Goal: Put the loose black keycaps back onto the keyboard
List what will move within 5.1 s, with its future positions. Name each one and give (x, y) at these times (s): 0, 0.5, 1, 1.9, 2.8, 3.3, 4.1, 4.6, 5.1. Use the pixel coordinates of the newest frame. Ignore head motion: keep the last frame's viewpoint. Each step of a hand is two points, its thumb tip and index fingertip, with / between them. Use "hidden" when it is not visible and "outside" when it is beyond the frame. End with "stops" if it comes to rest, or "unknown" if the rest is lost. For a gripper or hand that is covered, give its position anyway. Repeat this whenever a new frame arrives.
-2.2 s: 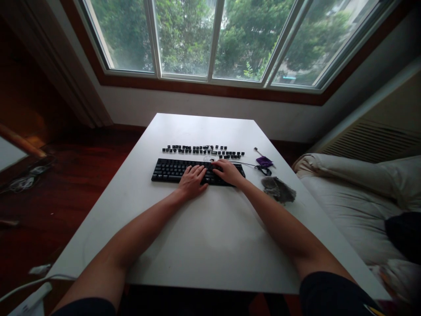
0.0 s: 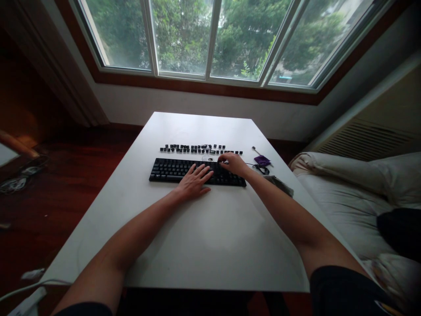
black keycap: (224, 156) (224, 156) (224, 156) (224, 156) (221, 166) (219, 167) hidden hidden hidden
right hand: (222, 164)/(219, 162) (218, 169)/(217, 168) (218, 170)/(216, 169) (225, 158)/(223, 155) (224, 171)/(220, 169) (221, 170)/(219, 169) (222, 163)/(223, 162) (228, 156)/(227, 154) (228, 165)/(225, 164)

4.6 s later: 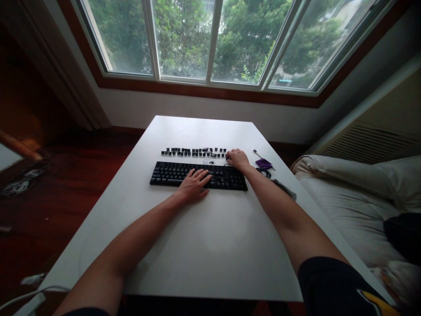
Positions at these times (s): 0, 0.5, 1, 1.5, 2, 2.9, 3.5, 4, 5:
black keycap: (228, 158) (226, 167) (225, 171) (225, 171) (225, 171) hidden hidden hidden hidden
black keycap: hidden hidden hidden hidden hidden (232, 159) (227, 167) (230, 168) (231, 171)
right hand: (229, 160)/(228, 158) (229, 168)/(226, 167) (228, 174)/(225, 173) (226, 172)/(225, 169) (225, 170)/(227, 168) (235, 160)/(231, 158) (229, 171)/(227, 166) (230, 171)/(228, 167) (232, 175)/(230, 173)

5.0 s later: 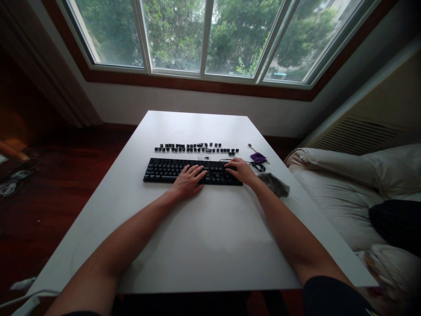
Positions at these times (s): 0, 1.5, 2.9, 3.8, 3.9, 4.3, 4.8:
black keycap: (230, 154) (230, 154) (231, 154) (230, 166) stops
right hand: (227, 170)/(225, 168) (226, 169)/(224, 168) (234, 154)/(233, 151) (231, 170)/(230, 170) (231, 171)/(230, 170) (231, 171)/(230, 170) (230, 168)/(230, 163)

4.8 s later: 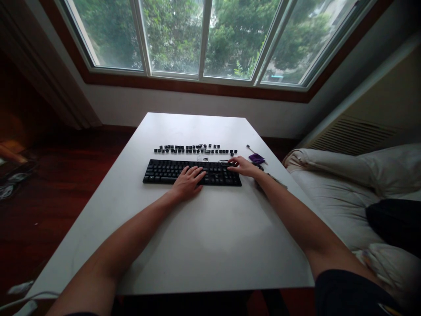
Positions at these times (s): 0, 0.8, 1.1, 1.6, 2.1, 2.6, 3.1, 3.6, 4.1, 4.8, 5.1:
black keycap: (232, 154) (233, 155) (232, 154) (233, 166) (232, 167) (232, 168) (233, 168) hidden hidden hidden hidden
black keycap: (236, 151) (236, 151) (236, 151) (236, 151) (236, 151) (236, 151) (236, 151) (236, 151) (235, 152) (236, 164) (234, 165)
right hand: (228, 169)/(228, 164) (234, 156)/(234, 153) (233, 157)/(232, 154) (235, 169)/(234, 168) (234, 171)/(232, 170) (234, 172)/(232, 169) (232, 169)/(232, 164) (238, 154)/(238, 150) (236, 154)/(236, 151) (237, 166)/(236, 165) (236, 167)/(235, 166)

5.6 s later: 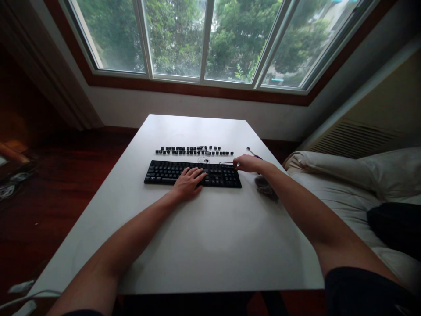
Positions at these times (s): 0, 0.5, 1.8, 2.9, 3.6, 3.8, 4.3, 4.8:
black keycap: (232, 154) (232, 154) (232, 154) (231, 164) (231, 166) (230, 166) hidden hidden
right hand: (237, 169)/(235, 168) (237, 169)/(234, 169) (234, 155)/(233, 150) (234, 169)/(232, 169) (231, 167)/(230, 166) (230, 167)/(230, 166) (228, 155)/(227, 152) (230, 161)/(228, 160)

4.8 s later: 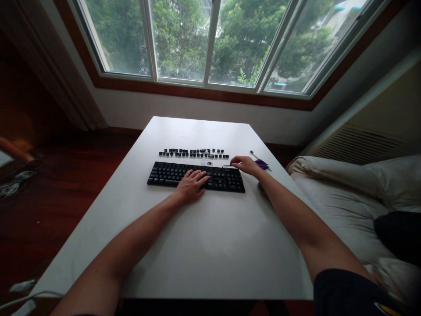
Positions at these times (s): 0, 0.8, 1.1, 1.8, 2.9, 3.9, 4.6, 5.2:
right hand: (233, 165)/(231, 164) (231, 174)/(228, 172) (232, 170)/(227, 166) (232, 173)/(232, 168) (233, 173)/(233, 169) (234, 173)/(232, 173) (234, 173)/(232, 173) (231, 178)/(230, 173)

